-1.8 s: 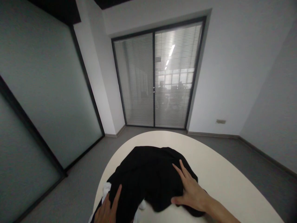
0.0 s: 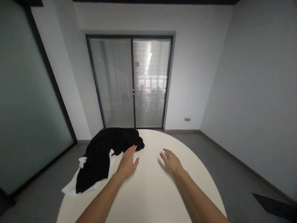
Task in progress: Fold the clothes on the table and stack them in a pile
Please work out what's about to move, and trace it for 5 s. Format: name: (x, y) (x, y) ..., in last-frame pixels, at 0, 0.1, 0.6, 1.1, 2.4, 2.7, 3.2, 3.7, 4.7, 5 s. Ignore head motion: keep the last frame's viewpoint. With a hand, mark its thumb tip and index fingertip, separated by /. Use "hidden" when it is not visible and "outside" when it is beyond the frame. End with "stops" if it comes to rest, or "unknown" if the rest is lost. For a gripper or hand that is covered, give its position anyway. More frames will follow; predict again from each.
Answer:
black T-shirt with pink lettering: (107, 147) (107, 147) (107, 147) (107, 147) (107, 147) (103, 150) (105, 152) (111, 159) (114, 163) (118, 164)
left hand: (136, 158)/(136, 147) (142, 164)/(142, 153) (145, 169)/(143, 159) unknown
right hand: (161, 154)/(163, 150) (160, 158)/(161, 151) (155, 167)/(158, 156) (155, 167)/(158, 156) unknown

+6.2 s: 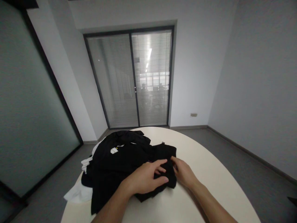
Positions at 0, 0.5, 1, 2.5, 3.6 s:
black T-shirt with pink lettering: (132, 167) (137, 165) (144, 167) (151, 178) (157, 181)
left hand: (167, 179)/(168, 160) (155, 178)/(159, 163) (153, 177)/(153, 155) (161, 189)/(160, 183) (182, 209)/(177, 208)
right hand: (172, 165)/(168, 162) (173, 159)/(174, 147) (191, 157)/(188, 151) (187, 163)/(192, 148) (183, 159)/(186, 146)

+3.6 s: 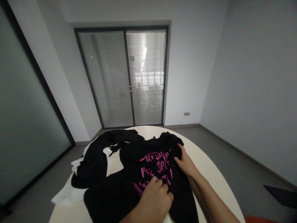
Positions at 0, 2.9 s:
black T-shirt with pink lettering: (149, 178) (158, 183)
right hand: (176, 156)/(178, 143) (188, 157)/(189, 151)

